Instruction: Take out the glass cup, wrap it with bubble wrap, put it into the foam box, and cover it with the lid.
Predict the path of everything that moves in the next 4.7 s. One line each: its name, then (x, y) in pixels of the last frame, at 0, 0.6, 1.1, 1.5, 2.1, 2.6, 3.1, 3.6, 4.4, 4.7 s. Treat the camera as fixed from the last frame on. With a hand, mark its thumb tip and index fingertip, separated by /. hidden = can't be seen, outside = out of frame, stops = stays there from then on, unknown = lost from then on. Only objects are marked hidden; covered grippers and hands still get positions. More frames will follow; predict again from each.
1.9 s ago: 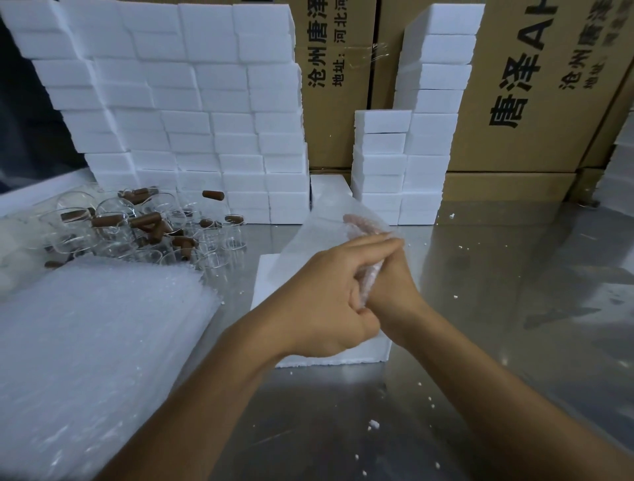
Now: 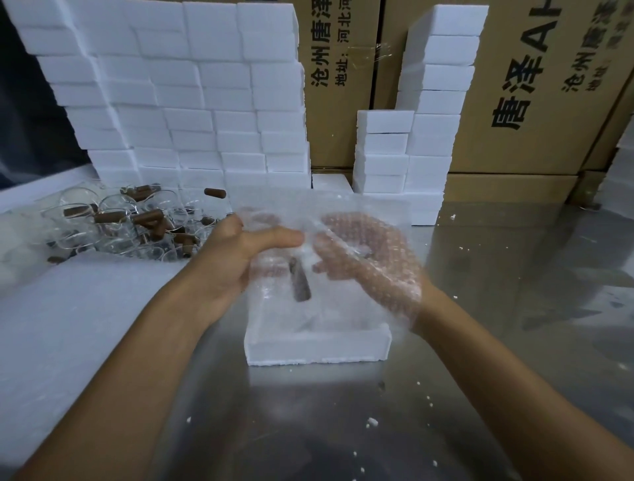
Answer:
glass cup with wooden handle: (295, 256) (300, 245) (315, 252) (316, 261) (314, 258) (331, 252) (339, 247) (346, 242) (316, 246) (320, 252)
bubble wrap sheet: (322, 253) (332, 206) (331, 202) (321, 215) (314, 234) (333, 232) (344, 235) (351, 230) (315, 231) (320, 246)
left hand: (303, 244)/(290, 223) (310, 217)/(296, 213) (330, 241)/(334, 237) (321, 253)/(325, 240) (326, 251)/(338, 235) (291, 203)/(289, 195) (373, 275)/(341, 263) (376, 252)/(344, 230) (347, 263)/(312, 231) (347, 275)/(327, 253)
right hand: (325, 245)/(323, 227) (337, 230)/(332, 238) (367, 214)/(378, 210) (379, 220)/(361, 213) (349, 212)/(375, 270) (375, 216)/(404, 259) (378, 202)/(394, 255) (388, 196)/(400, 244) (332, 232)/(344, 272) (321, 232)/(345, 281)

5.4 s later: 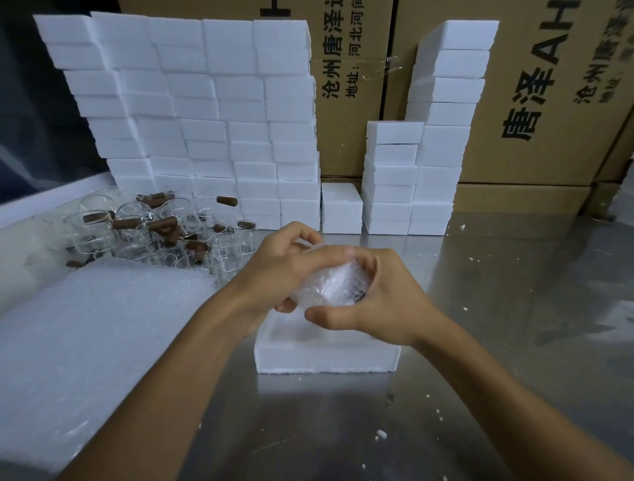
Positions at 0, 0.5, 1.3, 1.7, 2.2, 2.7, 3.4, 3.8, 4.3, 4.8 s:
glass cup with wooden handle: (332, 280) (342, 253) (337, 281) (328, 258) (335, 238) (342, 248) (315, 296) (316, 303) (316, 295) (313, 291)
bubble wrap sheet: (332, 280) (342, 253) (337, 279) (328, 258) (335, 236) (342, 246) (317, 294) (318, 301) (318, 293) (315, 289)
left hand: (353, 250)/(329, 251) (325, 237)/(343, 245) (323, 313)/(336, 255) (314, 278)/(318, 231) (324, 270)/(311, 213) (333, 251)/(324, 245) (323, 324)/(316, 270) (318, 328)/(309, 276) (319, 315)/(305, 260) (315, 307)/(302, 255)
right hand: (307, 312)/(311, 280) (335, 245)/(329, 236) (323, 321)/(322, 277) (325, 295)/(340, 229) (367, 235)/(364, 232) (369, 217)/(373, 244) (342, 283)/(340, 277) (345, 290)/(341, 285) (350, 280)/(347, 279) (348, 277)/(346, 275)

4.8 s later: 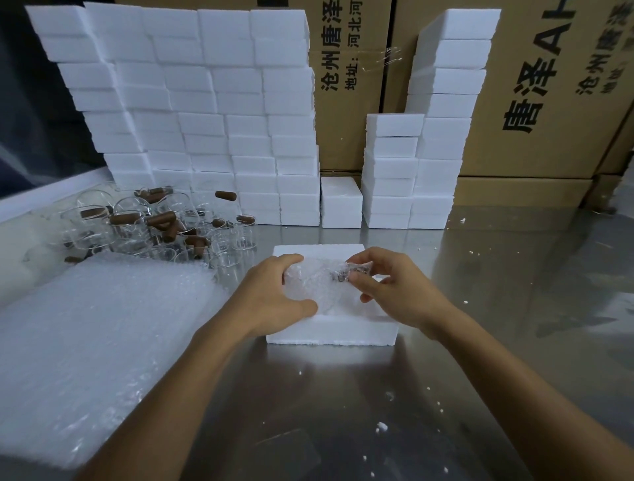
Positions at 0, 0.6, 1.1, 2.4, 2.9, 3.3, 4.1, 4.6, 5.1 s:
white foam box base: (331, 322) (331, 322) (331, 322) (331, 322) (331, 322) (331, 322) (322, 331) (322, 334) (324, 344)
white foam box lid: (320, 253) (320, 253) (320, 253) (327, 237) (332, 268) (334, 274) (326, 282) (326, 283) (328, 287)
left hand: (315, 301)/(302, 249) (310, 293)/(296, 256) (316, 302)/(296, 261) (272, 220)/(275, 222) (280, 234)/(259, 259) (285, 247)/(263, 266) (292, 270)/(292, 255) (301, 289)/(289, 255) (300, 293)/(286, 255)
right hand: (348, 270)/(346, 268) (344, 276)/(340, 272) (348, 290)/(343, 283) (386, 234)/(388, 221) (394, 249)/(393, 231) (393, 255)/(390, 245) (346, 305)/(353, 249) (347, 325)/(362, 253) (349, 331)/(368, 261)

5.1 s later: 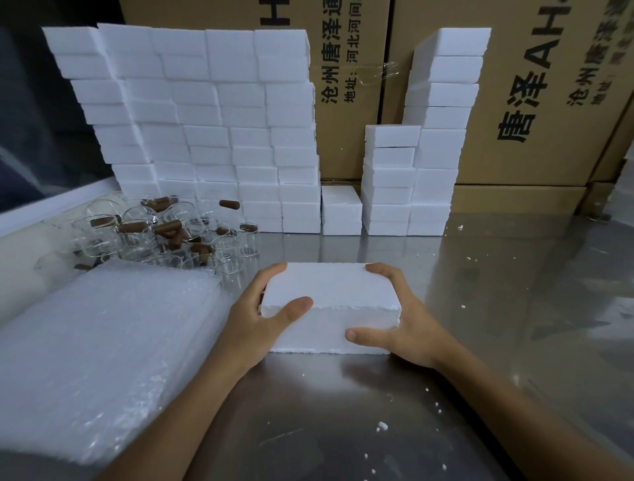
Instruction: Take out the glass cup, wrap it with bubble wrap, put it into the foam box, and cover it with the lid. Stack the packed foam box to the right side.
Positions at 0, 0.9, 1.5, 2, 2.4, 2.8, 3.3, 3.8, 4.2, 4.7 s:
white foam box base: (327, 340) (325, 340) (318, 331) (318, 321) (320, 316) (342, 287) (393, 131) (393, 119) (390, 117) (396, 117)
white foam box lid: (330, 292) (329, 293) (325, 286) (322, 279) (322, 275) (347, 249) (396, 92) (392, 97) (394, 95) (398, 95)
left hand: (303, 298)/(289, 262) (296, 327)/(283, 281) (296, 306)/(243, 264) (318, 269)/(272, 267) (303, 258)/(289, 255) (309, 275)/(308, 274) (321, 292)/(323, 301) (327, 290)/(325, 300) stops
right hand: (350, 335)/(367, 267) (358, 342)/(369, 269) (349, 338)/(367, 273) (339, 337)/(364, 268) (349, 330)/(352, 266) (365, 315)/(375, 256) (407, 152)/(423, 93) (403, 133)/(403, 81) (392, 155)/(396, 106) (345, 194)/(350, 223)

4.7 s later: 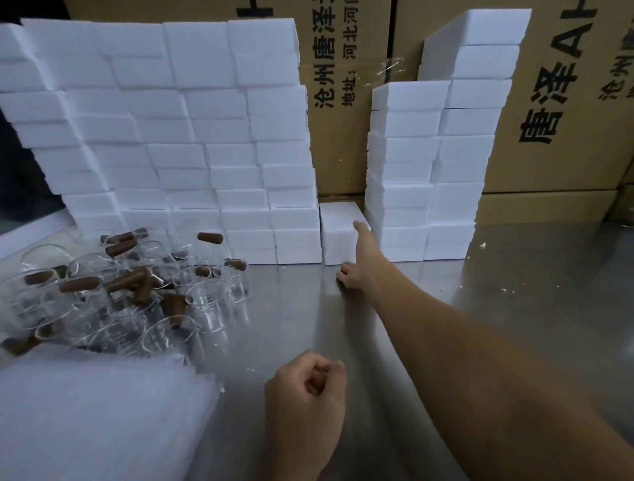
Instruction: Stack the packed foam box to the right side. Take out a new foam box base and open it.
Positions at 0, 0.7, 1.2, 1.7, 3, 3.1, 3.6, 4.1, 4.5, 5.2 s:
white foam box base: (342, 253) (345, 265) (385, 330) (342, 415) (350, 455) stops
white foam box lid: (343, 224) (347, 232) (388, 297) (351, 399) (340, 408) (342, 418) (351, 451) (329, 463) (327, 479) (327, 479)
glass cup with wooden handle: hidden hidden hidden hidden hidden hidden (208, 329) (208, 329) (208, 329) (219, 321)
left hand: (342, 370)/(338, 375) (338, 358)/(336, 371) (302, 355)/(279, 334) (271, 359)/(270, 359) (273, 341)/(264, 375) (269, 339)/(258, 384) (276, 354)/(277, 338) (314, 379)/(298, 358) (315, 387)/(300, 358) (284, 375)/(271, 390)
right hand: (350, 219)/(357, 249) (354, 228)/(344, 251) (412, 298)/(396, 319) (404, 330)/(397, 363) (381, 320)/(383, 349) (384, 323)/(382, 366) (392, 352)/(421, 388) (358, 341)/(369, 315) (256, 310)/(264, 303) (211, 315)/(229, 309)

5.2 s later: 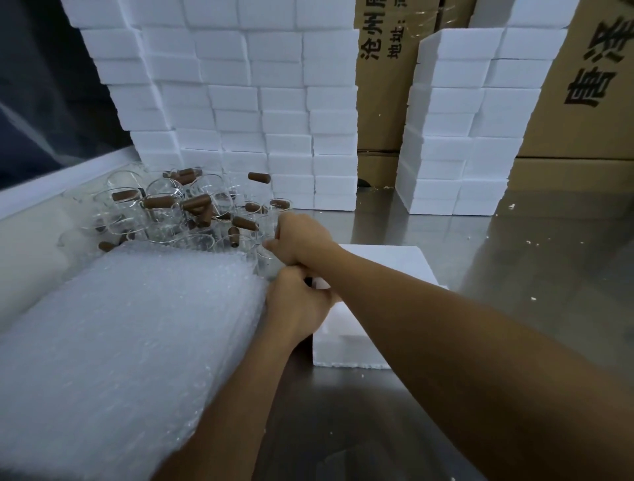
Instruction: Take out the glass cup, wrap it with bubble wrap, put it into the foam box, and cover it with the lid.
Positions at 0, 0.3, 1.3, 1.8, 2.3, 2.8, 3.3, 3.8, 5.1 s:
glass cup with wooden handle: (271, 244) (317, 208) (395, 255) (395, 261) (399, 264) (395, 268) (394, 268) (394, 268) (405, 258)
bubble wrap sheet: hidden hidden hidden hidden (127, 347) (177, 339) (111, 325) (149, 305) (320, 252)
left hand: (328, 286)/(321, 293) (361, 283)/(350, 266) (413, 287)/(414, 189) (396, 287)/(407, 207) (359, 267)/(348, 222) (225, 278)/(192, 280) (230, 276)/(192, 261) (229, 213)/(249, 200) (282, 214)/(293, 204)
right hand: (265, 238)/(279, 236) (298, 199)/(323, 222) (408, 220)/(382, 237) (406, 261)/(380, 234) (399, 261)/(389, 255) (396, 274)/(384, 238) (392, 277)/(383, 236) (393, 278)/(383, 238) (398, 267)/(399, 233)

